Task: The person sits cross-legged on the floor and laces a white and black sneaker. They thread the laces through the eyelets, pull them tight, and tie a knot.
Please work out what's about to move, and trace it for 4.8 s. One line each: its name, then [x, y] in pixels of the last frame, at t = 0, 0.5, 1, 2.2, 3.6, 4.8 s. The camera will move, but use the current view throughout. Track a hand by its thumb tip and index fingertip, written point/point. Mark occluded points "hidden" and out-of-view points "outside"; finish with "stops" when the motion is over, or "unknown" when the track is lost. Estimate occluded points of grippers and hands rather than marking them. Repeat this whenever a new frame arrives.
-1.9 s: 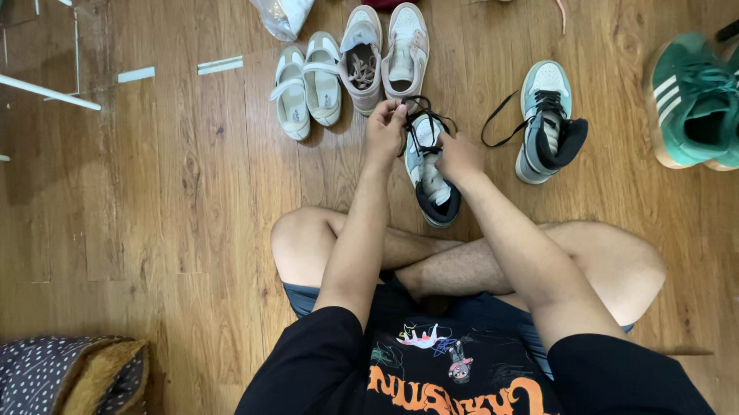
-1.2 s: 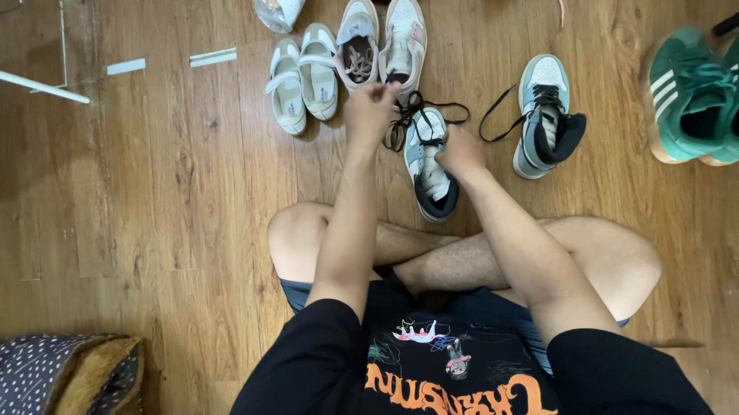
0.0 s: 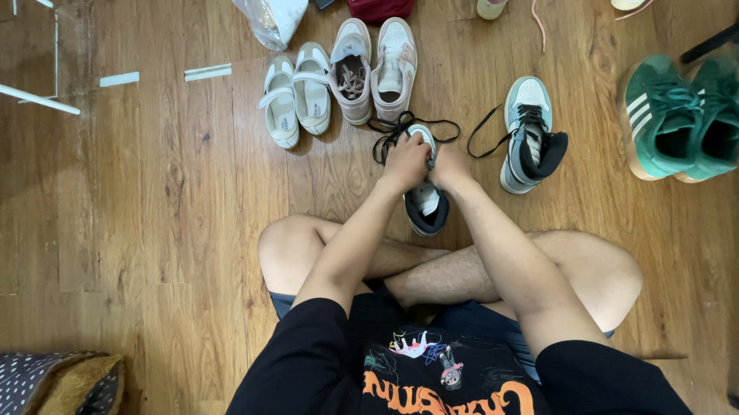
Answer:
black shoelace: [403, 130] [405, 136] [405, 134] [407, 131] [401, 133] [426, 124]
left hand: [435, 160]/[432, 161] [428, 146]/[433, 142] [440, 145]/[437, 148] [439, 155]/[436, 157] [438, 173]/[425, 142] [445, 168]/[424, 139]
right hand: [426, 175]/[434, 166] [417, 174]/[434, 170] [411, 173]/[431, 164] [420, 169]/[434, 158] [426, 121]/[435, 128] [467, 84]/[466, 82]

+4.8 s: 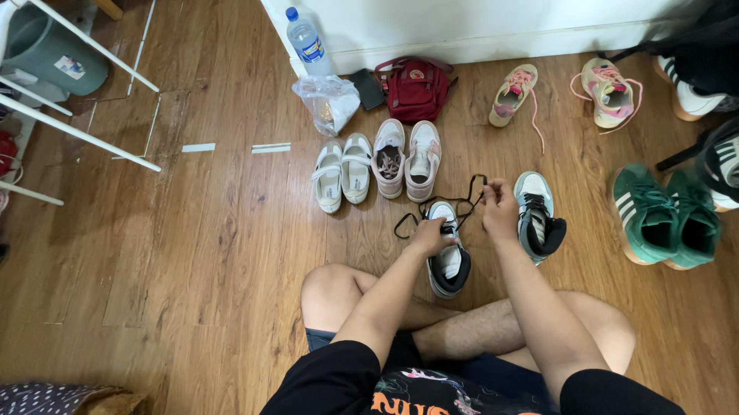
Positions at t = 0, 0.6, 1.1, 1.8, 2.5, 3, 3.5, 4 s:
left hand: [469, 245]/[450, 220] [473, 245]/[454, 220] [472, 247]/[454, 222] [472, 246]/[454, 222] [472, 246]/[454, 223] [452, 234]/[453, 216] [448, 230]/[448, 233] [457, 233]/[451, 235]
right hand: [488, 182]/[487, 181] [445, 228]/[450, 227] [479, 193]/[478, 195] [450, 231]/[451, 227] [472, 205]/[472, 199] [449, 233]/[462, 225] [441, 247]/[454, 234] [449, 244]/[454, 232]

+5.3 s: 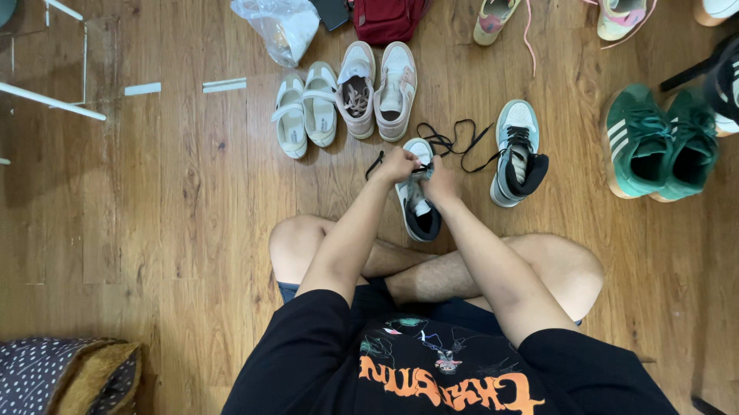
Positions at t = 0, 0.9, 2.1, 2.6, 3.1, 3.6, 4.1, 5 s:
black shoelace: [438, 148] [433, 145] [422, 139] [412, 146] [419, 150] [424, 151] [421, 136] [426, 129]
left hand: [433, 165]/[430, 165] [429, 157]/[429, 158] [434, 178]/[428, 161] [434, 179]/[426, 156] [434, 140]/[427, 153] [419, 141]/[434, 144] [424, 118]/[442, 116] [438, 112]/[457, 91]
right hand: [418, 183]/[429, 165] [414, 169]/[414, 153] [403, 155]/[418, 166] [404, 139]/[417, 139] [406, 134]/[413, 126] [403, 180]/[426, 181] [406, 175]/[424, 181] [405, 144]/[417, 130]

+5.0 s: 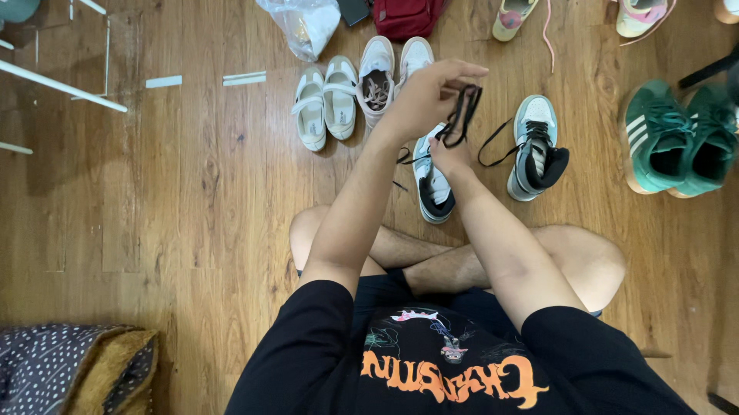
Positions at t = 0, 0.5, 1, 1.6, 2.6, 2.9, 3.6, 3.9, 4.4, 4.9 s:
black shoelace: [458, 118] [443, 125] [449, 131] [447, 104] [456, 91] [439, 123] [430, 125] [430, 124] [435, 121] [434, 129]
left hand: [472, 100]/[492, 79] [459, 144]/[455, 137] [454, 137]/[451, 139] [459, 76]/[463, 69] [473, 69]/[490, 46] [438, 135]/[429, 121] [432, 147]/[430, 144] [425, 139]/[424, 141] [433, 131]/[441, 124] [451, 108]/[444, 97]
right hand: [429, 136]/[440, 122] [432, 133]/[436, 140] [429, 169]/[448, 165] [422, 171]/[436, 177] [441, 149]/[448, 149] [439, 148]/[442, 143] [445, 143]/[447, 140] [447, 137]/[452, 135] [439, 132]/[434, 125] [438, 106]/[441, 99]

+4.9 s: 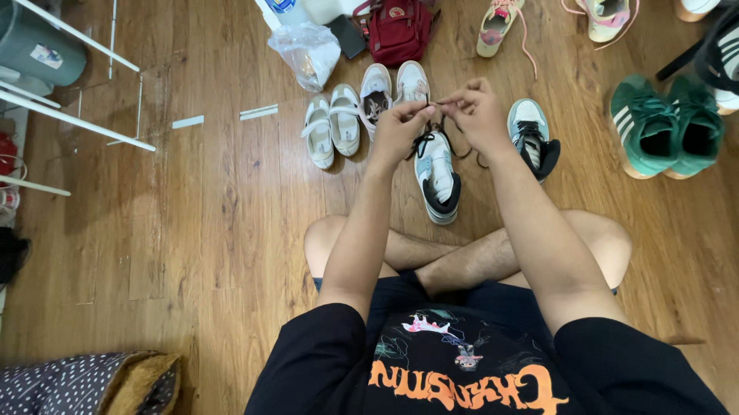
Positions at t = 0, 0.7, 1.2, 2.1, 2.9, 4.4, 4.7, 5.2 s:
black shoelace: [433, 127] [439, 124] [443, 127] [445, 124] [427, 99] [434, 102] [427, 100] [404, 90]
left hand: [446, 104]/[439, 97] [441, 94]/[438, 82] [449, 103]/[446, 92] [414, 72]/[412, 82] [386, 71]/[410, 96] [419, 88]/[424, 105] [425, 82]/[439, 82] [395, 57]/[402, 86]
right hand: [435, 107]/[436, 100] [439, 89]/[440, 83] [444, 96]/[463, 83] [440, 96]/[442, 88] [431, 111]/[440, 93] [433, 101]/[444, 84] [429, 90]/[436, 86] [419, 117]/[428, 81]

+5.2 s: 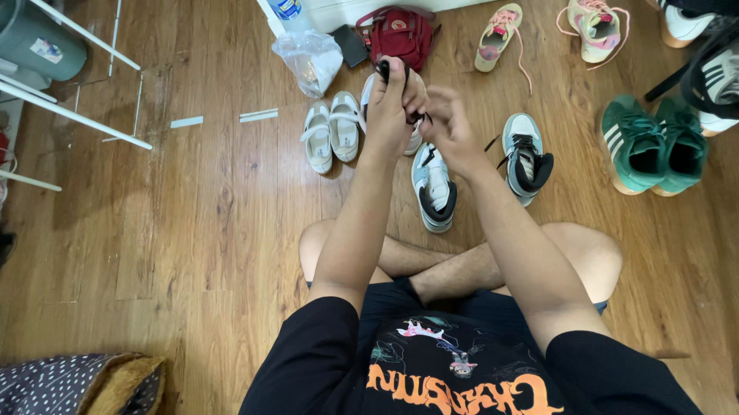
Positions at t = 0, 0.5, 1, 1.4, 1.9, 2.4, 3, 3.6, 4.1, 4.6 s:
black shoelace: [404, 98] [420, 110] [441, 108] [413, 100] [389, 105] [434, 117] [418, 113] [419, 161] stops
left hand: [397, 66]/[402, 94] [424, 89]/[406, 106] [449, 112]/[444, 126] [380, 79]/[435, 85] [374, 73]/[390, 84] [455, 122]/[446, 143] [426, 96]/[436, 115] [421, 139]/[432, 148] [431, 153]/[444, 151] [428, 154]/[438, 153]
right hand: [417, 125]/[427, 91] [447, 124]/[449, 112] [441, 103]/[446, 94] [437, 120]/[447, 106] [446, 133]/[446, 126] [454, 107]/[456, 96] [431, 126]/[433, 123] [437, 180]/[438, 172] [429, 202]/[432, 200] [431, 202]/[431, 201]

